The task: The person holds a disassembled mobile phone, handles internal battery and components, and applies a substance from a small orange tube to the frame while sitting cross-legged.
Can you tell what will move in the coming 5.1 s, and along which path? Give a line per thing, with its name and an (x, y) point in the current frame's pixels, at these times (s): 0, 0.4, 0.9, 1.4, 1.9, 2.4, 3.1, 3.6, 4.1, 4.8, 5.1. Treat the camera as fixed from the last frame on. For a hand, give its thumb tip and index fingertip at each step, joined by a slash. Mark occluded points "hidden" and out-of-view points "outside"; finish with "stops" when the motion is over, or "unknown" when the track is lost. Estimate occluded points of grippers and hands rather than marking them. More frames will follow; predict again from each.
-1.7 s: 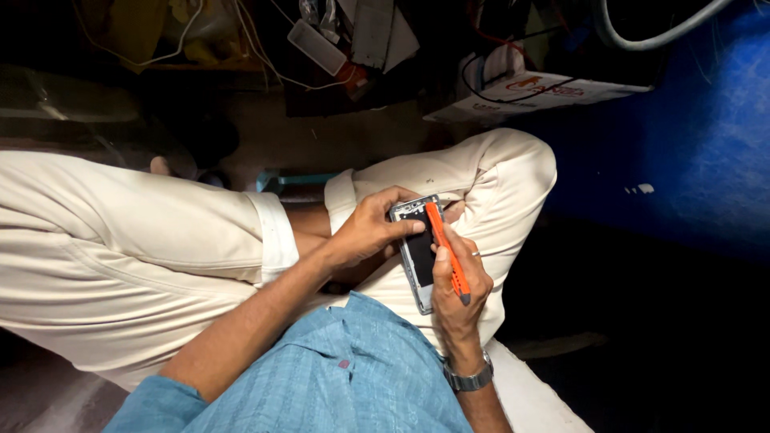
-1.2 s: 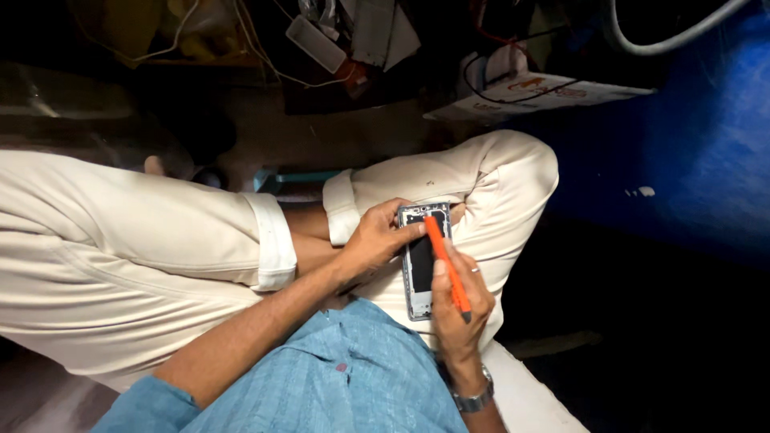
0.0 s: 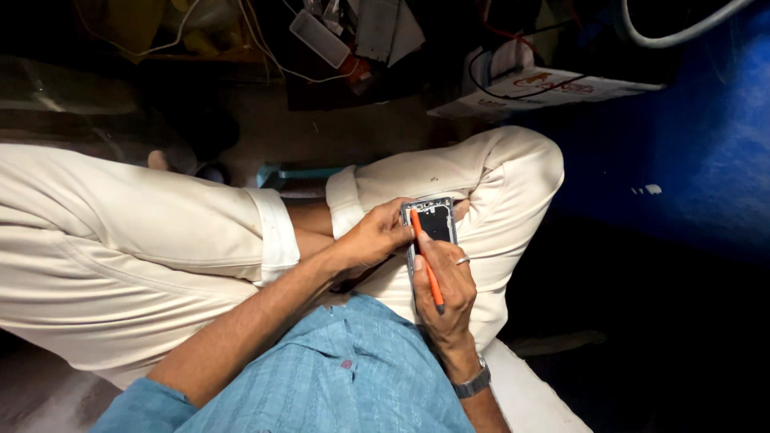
orange pen-shaped tool: (427, 261) (426, 261) (432, 259) (432, 260) (433, 260) (435, 257) (443, 258) (456, 256) (451, 257) (441, 253) (443, 254)
left hand: (419, 229)/(427, 215) (419, 229)/(429, 214) (418, 226)/(427, 216) (421, 227)/(428, 218) (421, 227)/(429, 218) (420, 227)/(426, 219) (421, 228)/(428, 216) (417, 210)/(417, 198) (377, 164)/(377, 174) (420, 240)/(427, 235) (419, 238)/(427, 231)
right hand: (420, 258)/(424, 232) (417, 258)/(422, 232) (425, 257)/(428, 231) (423, 257)/(425, 233) (425, 257)/(427, 233) (428, 254)/(433, 230) (436, 253)/(442, 230) (450, 252)/(451, 229) (446, 251)/(447, 229) (436, 251)/(440, 228) (437, 251)/(441, 228)

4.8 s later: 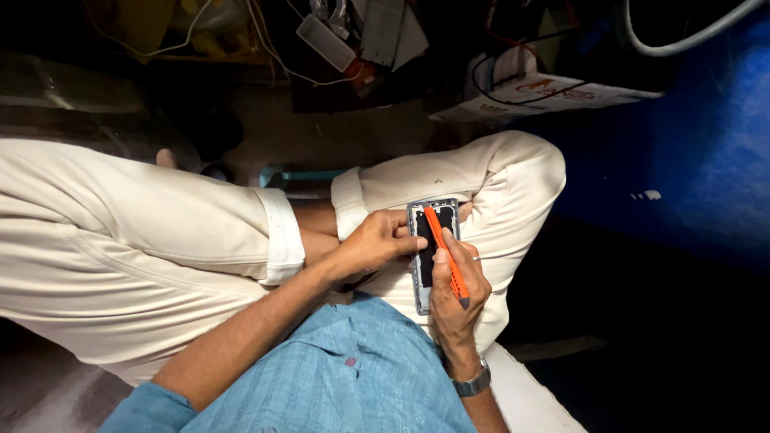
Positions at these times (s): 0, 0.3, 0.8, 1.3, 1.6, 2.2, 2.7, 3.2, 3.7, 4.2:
disassembled phone frame: (434, 256) (434, 256) (434, 256) (421, 266) (421, 265) (418, 265) (413, 263) (405, 264) (403, 262) (418, 262)
orange pen-shaped tool: (446, 256) (448, 257) (448, 258) (452, 251) (450, 254) (447, 253) (452, 249) (459, 251) (458, 249) (479, 253)
right hand: (441, 253)/(445, 230) (442, 254)/(446, 231) (442, 254)/(446, 232) (447, 248)/(450, 226) (443, 248)/(447, 228) (439, 249)/(440, 227) (442, 247)/(444, 225) (452, 245)/(448, 226) (449, 245)/(447, 227) (474, 247)/(473, 225)

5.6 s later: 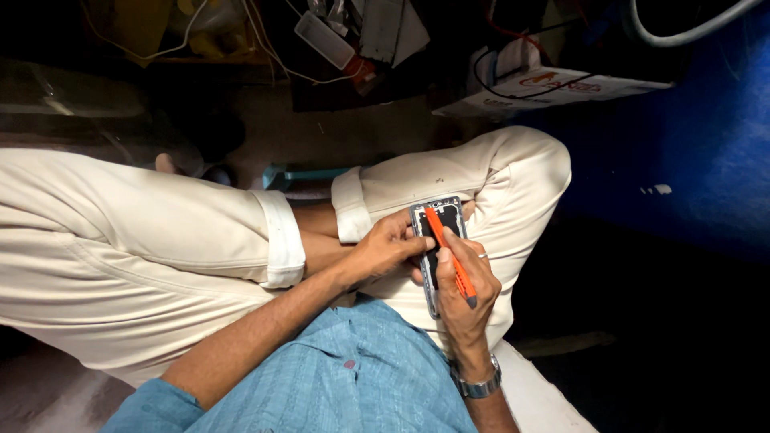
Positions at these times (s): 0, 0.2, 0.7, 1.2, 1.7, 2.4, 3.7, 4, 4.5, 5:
orange pen-shaped tool: (451, 256) (451, 256) (461, 257) (469, 253) (469, 250) (469, 251) (468, 249) (474, 250) stops
right hand: (444, 252)/(448, 229) (446, 253)/(451, 230) (451, 249)/(455, 228) (463, 246)/(468, 224) (461, 243)/(467, 221) (462, 246)/(469, 224) (462, 242)/(469, 219) (468, 242)/(473, 220) stops

